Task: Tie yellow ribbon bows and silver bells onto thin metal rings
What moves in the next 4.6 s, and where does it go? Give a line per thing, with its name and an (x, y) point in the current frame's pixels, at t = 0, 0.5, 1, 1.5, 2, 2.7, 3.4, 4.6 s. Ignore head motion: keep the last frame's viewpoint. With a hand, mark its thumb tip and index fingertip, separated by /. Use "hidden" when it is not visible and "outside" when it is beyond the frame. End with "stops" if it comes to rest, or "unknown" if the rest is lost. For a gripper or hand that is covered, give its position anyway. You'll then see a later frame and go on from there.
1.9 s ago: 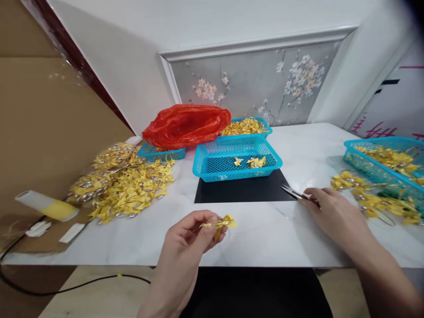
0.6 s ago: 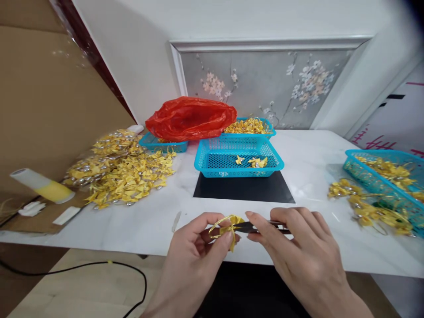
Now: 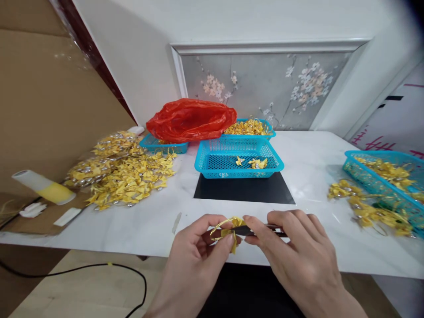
yellow bow with silver bell and ring: (233, 228) (226, 224) (228, 224) (214, 249) (193, 226) (207, 235) (196, 229) (183, 246)
metal thread snips: (257, 231) (279, 197) (291, 212) stops
left hand: (238, 233)/(236, 229) (229, 226)/(225, 220) (224, 228)/(226, 223) (208, 245)/(211, 256) (200, 230)/(194, 237) (209, 240)/(204, 246) (196, 234)/(192, 237) (190, 256)/(189, 247)
right hand: (255, 229)/(247, 219) (285, 206)/(281, 192) (254, 225)/(245, 211) (235, 238)/(222, 252) (210, 248)/(210, 251) (214, 226)/(222, 249) (223, 230)/(221, 236) (189, 237)/(194, 255)

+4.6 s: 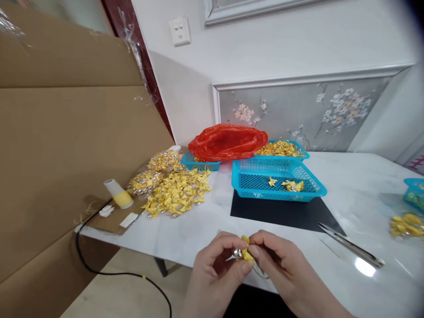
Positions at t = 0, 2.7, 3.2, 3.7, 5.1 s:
left hand: (254, 261)/(253, 253) (162, 204)/(160, 197) (192, 202)/(191, 195) (189, 192)/(188, 185) (139, 221)/(138, 211)

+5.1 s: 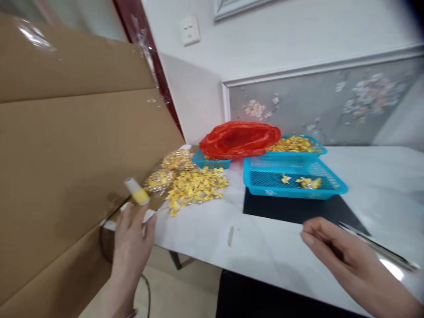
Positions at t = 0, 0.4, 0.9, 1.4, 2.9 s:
metal thread snips: (379, 246) (379, 246) (379, 246) (379, 246) (366, 220)
needle with thin yellow thread: hidden (322, 230) (334, 223) (330, 250) (350, 218)
left hand: (155, 215)/(154, 206) (277, 216)/(303, 228) (335, 245)/(334, 249) (287, 232)/(286, 243) (338, 222)/(312, 222)
right hand: (303, 237)/(307, 249) (332, 215)/(349, 237) (358, 208)/(373, 226) (343, 245)/(355, 272) (417, 222)/(391, 233)

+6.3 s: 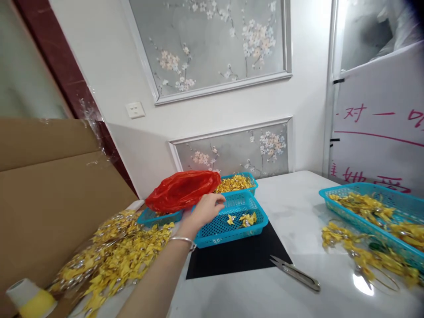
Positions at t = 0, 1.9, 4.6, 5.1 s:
yellow bow with silver bell and ring: (231, 219) (243, 310) outside outside
left hand: (228, 206)/(228, 200) (236, 296)/outside unknown

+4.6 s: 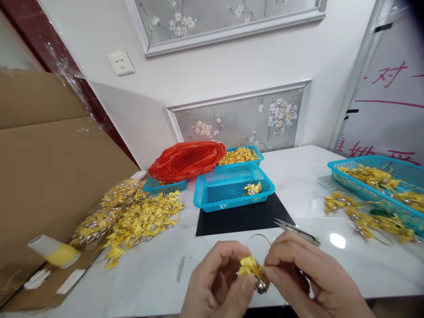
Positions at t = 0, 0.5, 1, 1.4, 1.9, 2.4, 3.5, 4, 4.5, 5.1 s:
yellow bow with silver bell and ring: (254, 269) (252, 266) (251, 262) (237, 255) (236, 256) (220, 248) (239, 258) (248, 268) (254, 271) (257, 272)
needle with thin yellow thread: hidden hidden hidden (252, 261) (245, 257) (241, 252) hidden hidden hidden hidden

